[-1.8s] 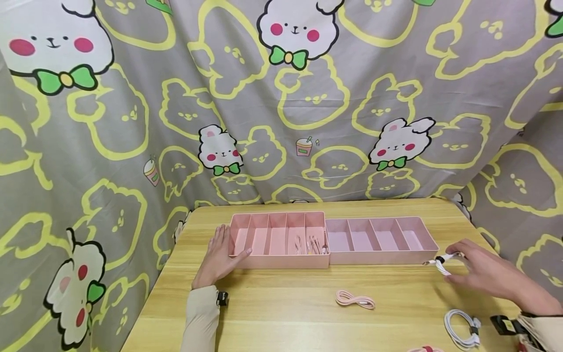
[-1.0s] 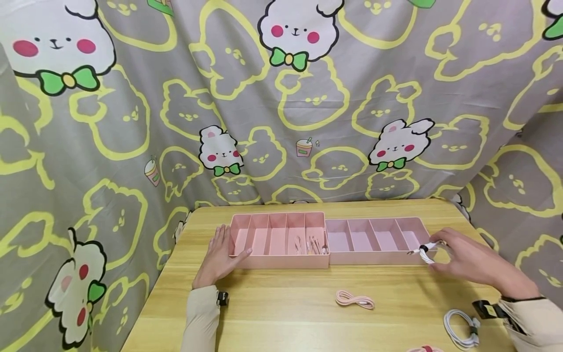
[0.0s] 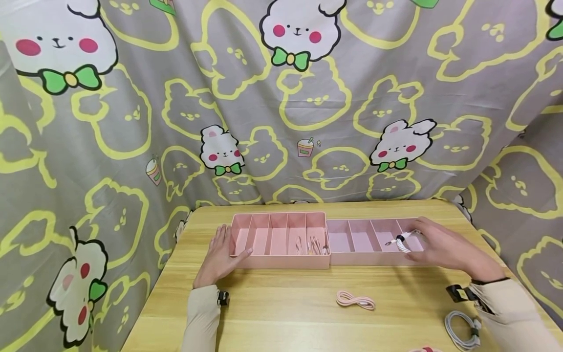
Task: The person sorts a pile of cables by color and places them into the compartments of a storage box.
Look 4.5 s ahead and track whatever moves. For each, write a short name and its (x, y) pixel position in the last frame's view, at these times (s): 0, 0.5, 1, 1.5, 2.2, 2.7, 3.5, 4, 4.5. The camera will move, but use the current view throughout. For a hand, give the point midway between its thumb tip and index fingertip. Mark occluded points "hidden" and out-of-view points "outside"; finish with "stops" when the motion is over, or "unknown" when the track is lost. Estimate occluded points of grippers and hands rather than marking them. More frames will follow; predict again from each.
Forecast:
white coiled cable with black strap: (404, 241) (393, 238) (383, 235) (372, 232) (355, 229) (346, 232) stops
right hand: (407, 245) (396, 242) (387, 238) (376, 237) (359, 234) (350, 235) (346, 238) stops

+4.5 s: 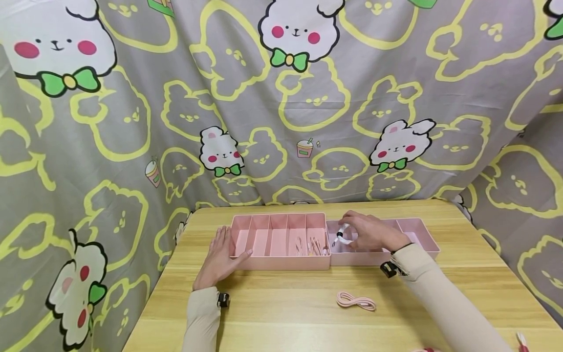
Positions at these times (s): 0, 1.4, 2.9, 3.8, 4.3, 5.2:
right hand: (344, 238) (347, 235) (394, 239) (433, 263) (444, 288) (452, 320)

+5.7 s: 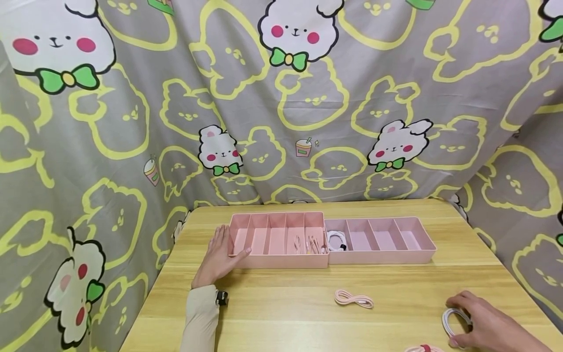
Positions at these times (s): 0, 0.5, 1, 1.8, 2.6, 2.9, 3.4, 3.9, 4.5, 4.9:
round gray-white coiled cable: (457, 326) (458, 325) (457, 322) (454, 309) (448, 294) (446, 289) (441, 281) (437, 276) (432, 270) (428, 264)
right hand: (449, 326) (452, 329) (452, 325) (449, 311) (443, 298) (440, 295) (435, 286) (431, 281) (427, 275) (422, 268)

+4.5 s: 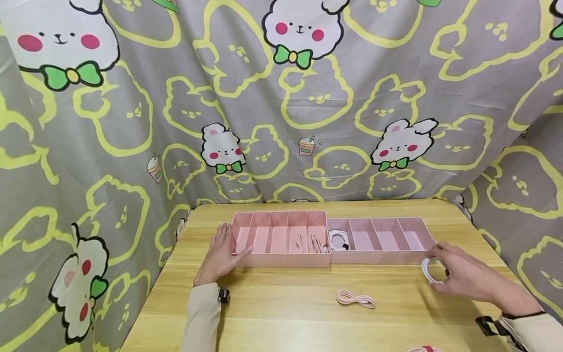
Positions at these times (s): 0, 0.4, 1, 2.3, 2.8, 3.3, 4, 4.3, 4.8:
round gray-white coiled cable: (435, 271) (432, 265) (420, 253) (398, 239) (389, 236) (379, 233) (371, 234) stops
right hand: (430, 276) (426, 269) (416, 257) (393, 243) (385, 239) (375, 236) (368, 237) stops

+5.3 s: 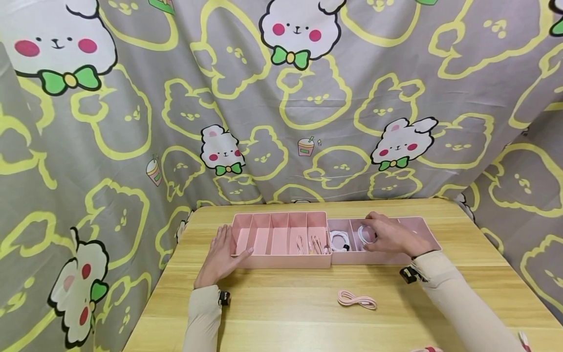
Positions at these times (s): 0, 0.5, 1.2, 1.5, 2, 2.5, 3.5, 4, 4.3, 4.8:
right hand: (364, 236) (363, 236) (362, 235) (364, 232) (368, 231) (372, 234) (381, 245) (380, 261) (376, 268) (364, 287)

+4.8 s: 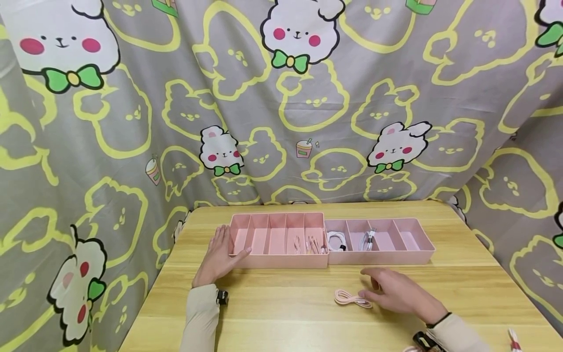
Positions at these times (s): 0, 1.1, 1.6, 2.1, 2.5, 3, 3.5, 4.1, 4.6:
pink bundled cable: (354, 299) (340, 299) (341, 296) (347, 295) (347, 293) (346, 289) (346, 285) (344, 280) (341, 277)
right hand: (361, 286) (344, 292) (343, 291) (349, 297) (350, 297) (348, 293) (346, 287) (343, 277) (341, 276)

